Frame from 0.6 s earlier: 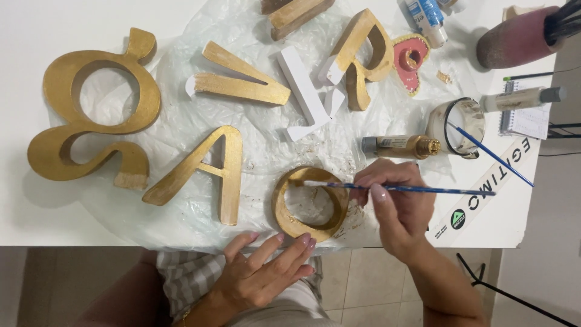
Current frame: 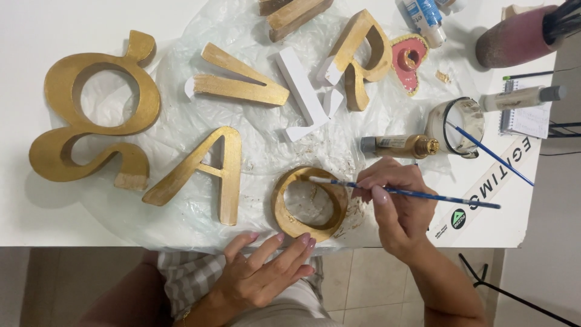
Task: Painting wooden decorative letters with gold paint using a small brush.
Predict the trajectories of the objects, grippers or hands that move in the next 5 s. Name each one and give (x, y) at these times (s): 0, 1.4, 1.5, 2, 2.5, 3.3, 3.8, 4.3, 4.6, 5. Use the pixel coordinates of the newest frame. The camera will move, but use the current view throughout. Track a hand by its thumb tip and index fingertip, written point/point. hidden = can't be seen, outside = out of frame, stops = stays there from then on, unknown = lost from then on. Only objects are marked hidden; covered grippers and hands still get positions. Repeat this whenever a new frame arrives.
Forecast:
blue paintbrush with paint-speckled handle and gold-coated tip: (399, 192) (395, 194) (394, 190) (402, 193) (400, 186) (400, 181) (408, 203) (432, 217) (430, 219) (527, 247)
left hand: (314, 266)/(311, 245) (315, 266)/(314, 243) (315, 267)/(313, 244) (317, 268)/(315, 244) (318, 268)/(316, 243) (318, 267)/(318, 244) (321, 265)/(319, 244) (323, 265)/(322, 244) (324, 266)/(322, 245) (334, 270)/(331, 249)
right hand: (378, 187)/(367, 184) (375, 187)/(365, 186) (375, 183)/(365, 180) (384, 186)/(375, 184) (379, 180)/(371, 178) (380, 175)/(369, 176) (385, 195)/(373, 188) (406, 204)/(395, 203) (404, 204)/(393, 205) (517, 232)/(516, 236)

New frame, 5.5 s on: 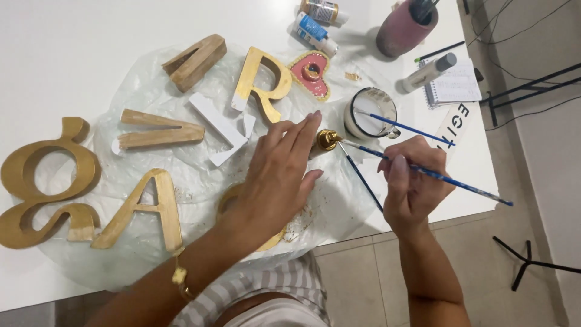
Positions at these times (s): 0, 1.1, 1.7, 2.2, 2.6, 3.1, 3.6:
blue paintbrush with paint-speckled handle and gold-coated tip: (422, 170) (406, 208) (322, 208) (336, 209) (321, 211) (324, 218) (319, 211)
left hand: (318, 173)/(318, 117) (302, 300)/(295, 277) (261, 284)/(243, 274) (257, 278)/(242, 270) (261, 281)/(241, 275) (258, 281)/(240, 273) (236, 325)/(235, 304)
right hand: (403, 154)/(400, 156) (405, 209)/(403, 206) (324, 207)/(323, 208) (322, 208)/(316, 198) (298, 207)/(295, 201) (297, 209)/(294, 210) (293, 202)/(290, 199)

